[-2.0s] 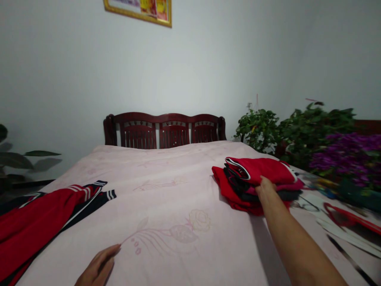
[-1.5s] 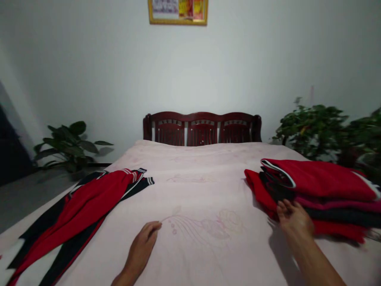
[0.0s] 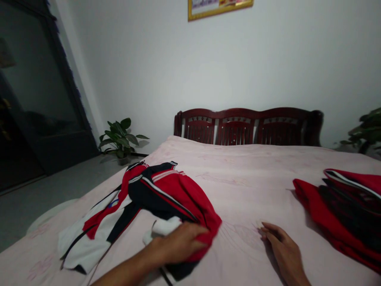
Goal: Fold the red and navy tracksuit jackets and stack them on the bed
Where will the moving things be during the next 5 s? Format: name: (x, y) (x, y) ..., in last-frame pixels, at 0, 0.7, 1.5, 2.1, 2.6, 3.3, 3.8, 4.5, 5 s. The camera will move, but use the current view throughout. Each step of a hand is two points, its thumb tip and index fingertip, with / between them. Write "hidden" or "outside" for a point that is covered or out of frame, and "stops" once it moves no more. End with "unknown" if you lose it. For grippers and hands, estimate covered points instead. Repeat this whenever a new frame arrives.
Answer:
red, navy and white tracksuit jacket: (142, 194) (187, 236) (227, 237) (218, 213) (206, 228) (208, 234) (209, 211) (214, 208) (217, 214)
right hand: (265, 229)/(264, 224) (181, 219)/(185, 200) (279, 223)/(280, 232) (257, 243)/(247, 232) (239, 219)/(235, 211) (247, 193)/(244, 190) (250, 183)/(251, 183) (267, 217)/(265, 208) (266, 236)/(249, 219)

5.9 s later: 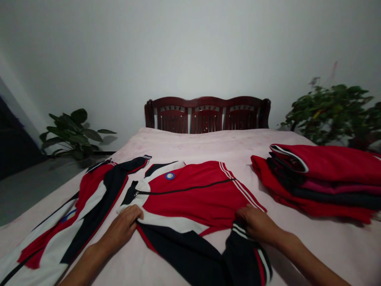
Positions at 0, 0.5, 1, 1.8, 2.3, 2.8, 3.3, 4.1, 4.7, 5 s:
red, navy and white tracksuit jacket: (192, 203) (192, 204) (195, 195) (188, 191) (184, 198) (188, 199) (188, 198) (184, 200) (189, 203) (191, 218)
left hand: (133, 222)/(142, 221) (126, 227)/(141, 220) (143, 203)/(141, 207) (133, 195)/(134, 196) (142, 201)/(135, 209) (139, 209)/(145, 202) (133, 208)/(141, 201) (127, 211)/(128, 211) (135, 225)/(141, 226) (122, 254)/(136, 252)
right hand: (249, 221)/(242, 222) (256, 272)/(240, 266) (246, 140)/(245, 140) (244, 196)/(247, 203) (225, 190)/(221, 188) (171, 183)/(160, 175) (199, 165)/(196, 166) (245, 209)/(232, 196) (246, 217)/(237, 213) (271, 251)/(250, 238)

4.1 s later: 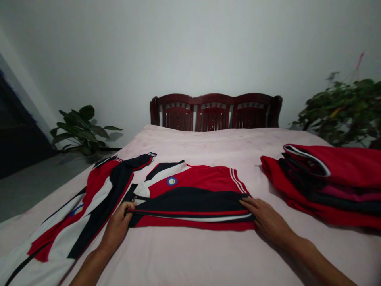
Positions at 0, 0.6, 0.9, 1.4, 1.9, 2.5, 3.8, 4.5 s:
red, navy and white tracksuit jacket: (190, 200) (196, 203) (198, 219) (202, 219) (196, 214) (195, 211) (194, 214) (194, 217)
left hand: (133, 208)/(134, 209) (141, 223)/(147, 225) (128, 253)/(141, 251) (181, 236)/(189, 213) (155, 177)/(156, 173) (171, 177)/(173, 177) (164, 173)/(159, 176) (155, 181)/(158, 180)
right hand: (256, 213)/(241, 199) (257, 222)/(247, 217) (285, 261)/(262, 245) (236, 237)/(228, 216) (228, 181)/(224, 180) (203, 174)/(201, 172) (218, 179)/(217, 177) (236, 188)/(235, 193)

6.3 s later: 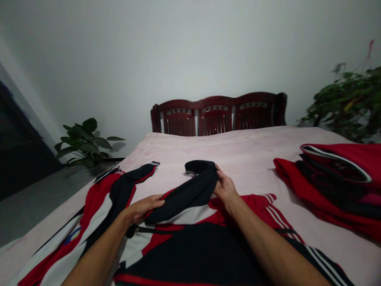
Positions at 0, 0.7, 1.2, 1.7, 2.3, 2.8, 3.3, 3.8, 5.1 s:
red, navy and white tracksuit jacket: (202, 237) (201, 247) (208, 249) (219, 245) (218, 246) (214, 244) (211, 243) (217, 245) (217, 245)
left hand: (168, 205)/(173, 201) (170, 218)/(168, 222) (172, 210)/(163, 215) (162, 196)/(162, 197) (181, 224)/(191, 214) (171, 218)/(177, 222) (171, 212)/(170, 218) (200, 243)/(203, 226) (195, 238)/(203, 233)
right hand: (212, 171)/(206, 172) (215, 194)/(215, 186) (260, 193)/(261, 190) (268, 207)/(270, 202) (270, 197)/(267, 186) (250, 204)/(248, 191) (267, 216)/(260, 203) (308, 228)/(297, 222) (310, 232)/(300, 226)

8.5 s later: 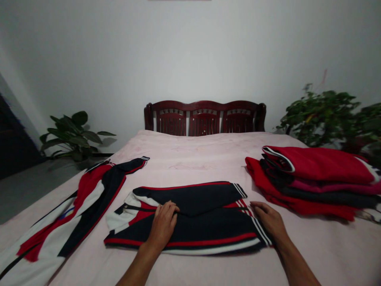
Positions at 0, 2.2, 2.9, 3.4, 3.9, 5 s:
red, navy and white tracksuit jacket: (190, 218) (187, 218) (187, 219) (187, 220) (171, 224) (168, 220)
left hand: (173, 214)/(179, 212) (183, 206)/(187, 206) (205, 212)/(209, 204) (229, 199)/(222, 190) unknown
right hand: (256, 207)/(251, 204) (237, 188)/(239, 192) (239, 199)/(245, 207) (235, 196)/(232, 200) (189, 182)/(187, 176) (195, 228)/(185, 213)

